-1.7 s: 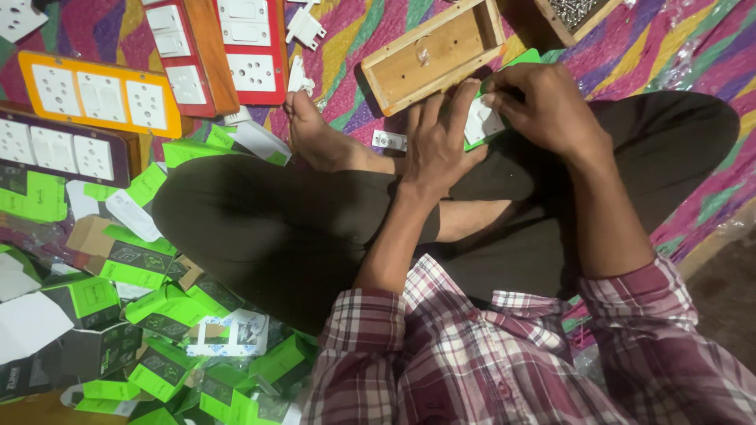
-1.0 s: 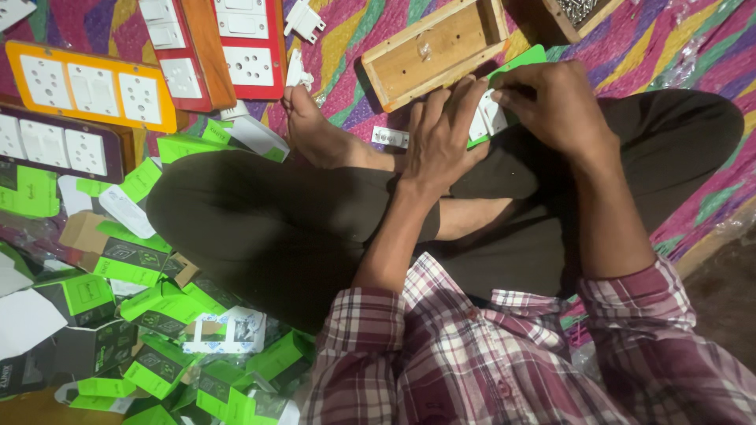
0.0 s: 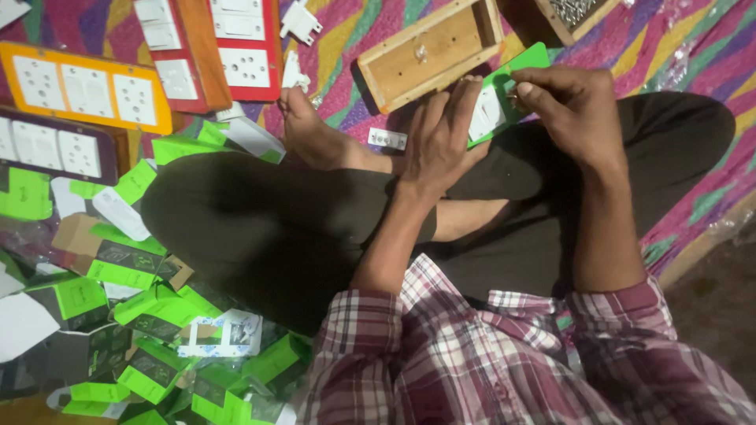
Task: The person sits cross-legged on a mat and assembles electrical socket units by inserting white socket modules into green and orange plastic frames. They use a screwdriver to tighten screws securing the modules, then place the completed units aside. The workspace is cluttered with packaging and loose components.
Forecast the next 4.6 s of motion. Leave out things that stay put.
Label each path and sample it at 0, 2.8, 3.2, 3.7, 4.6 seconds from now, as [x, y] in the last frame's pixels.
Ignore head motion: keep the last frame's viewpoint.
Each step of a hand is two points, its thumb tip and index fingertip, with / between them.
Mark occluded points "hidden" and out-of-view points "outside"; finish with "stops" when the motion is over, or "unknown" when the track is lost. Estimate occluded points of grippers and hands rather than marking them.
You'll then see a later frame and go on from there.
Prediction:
left hand: [481, 135]/[476, 78] [414, 100]/[440, 66] [423, 105]/[451, 82] [417, 100]/[442, 87] [393, 95]/[437, 71]

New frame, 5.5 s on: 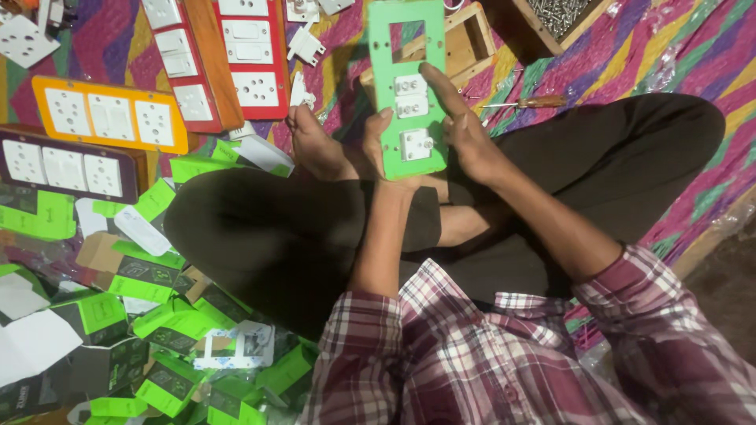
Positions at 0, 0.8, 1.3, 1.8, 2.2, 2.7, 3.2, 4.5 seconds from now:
left hand: [380, 111]/[411, 89] [442, 122]/[427, 73] [449, 127]/[451, 81] [444, 129]/[441, 87] [453, 120]/[448, 101] [449, 118]/[439, 98] [452, 116]/[439, 90] [435, 112]/[421, 84]

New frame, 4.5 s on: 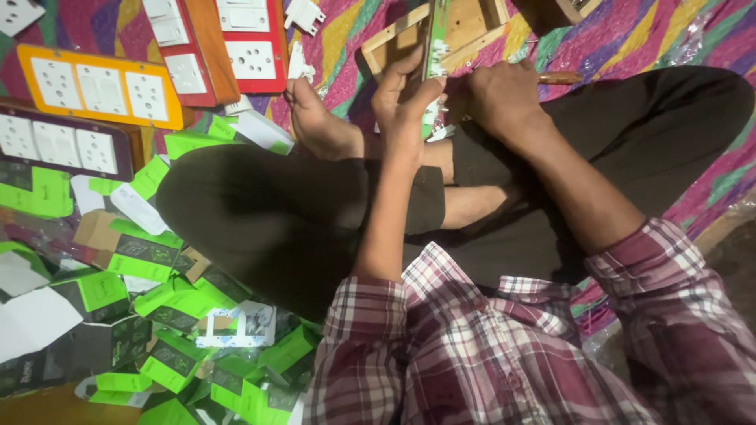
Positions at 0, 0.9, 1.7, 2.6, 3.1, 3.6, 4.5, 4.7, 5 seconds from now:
left hand: [438, 84]/[424, 53] [461, 93]/[459, 65] [458, 96]/[457, 64] [458, 94]/[453, 59] [458, 92]/[451, 58] [457, 89]/[451, 56] [459, 89]/[452, 57] [463, 94]/[457, 60] [464, 98]/[460, 64]
right hand: [469, 99]/[478, 94] [482, 68]/[484, 60] [476, 67]/[482, 58] [479, 71]/[479, 64] [473, 73]/[477, 63] [471, 67]/[474, 57] [481, 66]/[480, 60] [483, 56]/[483, 52] [495, 46]/[493, 44]

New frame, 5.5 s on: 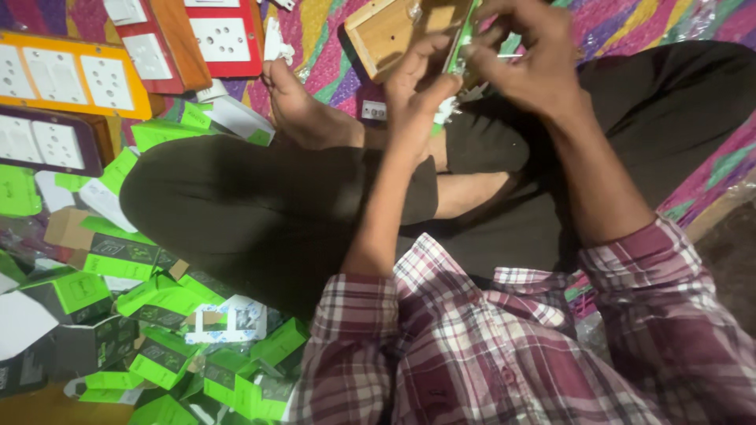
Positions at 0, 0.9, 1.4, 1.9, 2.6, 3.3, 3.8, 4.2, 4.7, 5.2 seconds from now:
white socket module: hidden hidden hidden outside [456, 13] [466, 41] [478, 30] [484, 35] stops
left hand: [457, 79]/[454, 40] [454, 82]/[450, 43] [449, 76]/[438, 26] [379, 61]/outside [445, 103]/[451, 34] [454, 98]/[456, 18] [462, 94]/[468, 42] [466, 98]/[473, 46] stops
right hand: [492, 29]/[488, 19] [472, 42]/[486, 23] [461, 1]/outside outside [456, 49]/[463, 16] outside outside outside outside outside

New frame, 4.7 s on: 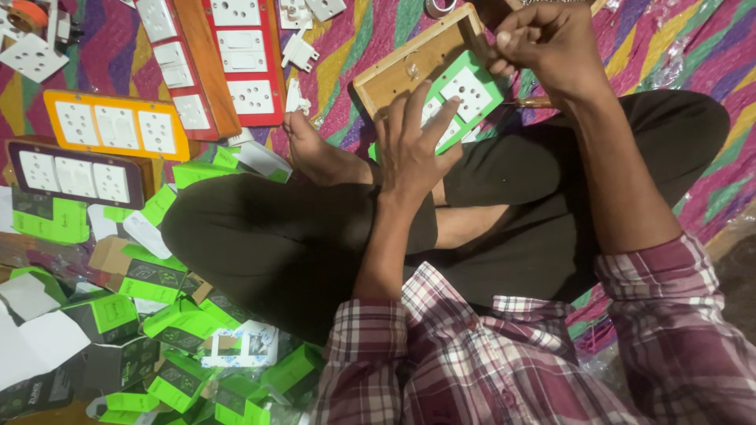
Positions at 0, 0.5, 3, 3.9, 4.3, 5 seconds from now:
white socket module: [467, 93] [468, 94] [392, 73] [414, 83] stops
left hand: [454, 141]/[456, 102] [455, 143]/[455, 103] [388, 119]/[415, 74] [403, 123]/[436, 102] [400, 123]/[440, 103] [401, 125]/[438, 97]
right hand: [502, 31]/[500, 33] [489, 45]/[488, 41] outside [437, 76]/[437, 73] [433, 82]/[439, 74] [442, 85]/[440, 72]

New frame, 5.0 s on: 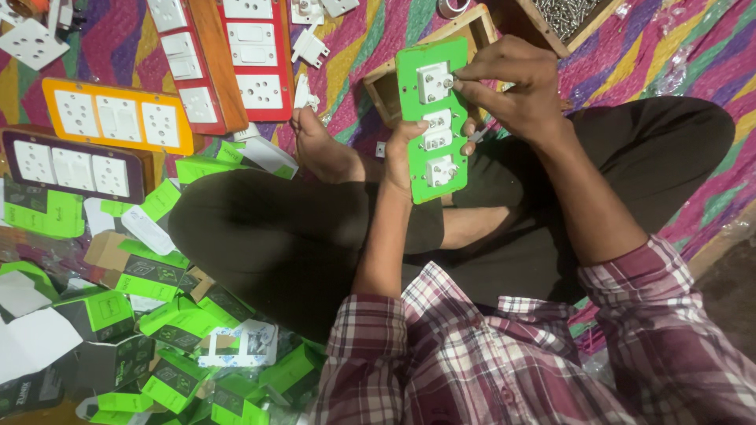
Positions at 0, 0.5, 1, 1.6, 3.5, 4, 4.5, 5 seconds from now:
white socket module: [433, 83] [436, 83] [438, 85] [425, 80] [447, 82] [443, 83] [440, 84] [422, 64]
left hand: [420, 124]/[456, 97] [421, 125]/[456, 100] [422, 125]/[460, 99] [408, 123]/[447, 91] [456, 124]/[446, 78] [453, 129]/[444, 77] [452, 134]/[441, 80] [445, 105]/[442, 77]
right hand: [461, 85]/[460, 72] [465, 87]/[465, 74] [464, 91]/[465, 76] [480, 103]/[469, 83] outside [471, 91]/[473, 81] [464, 105]/[456, 93] [478, 107]/[475, 96]

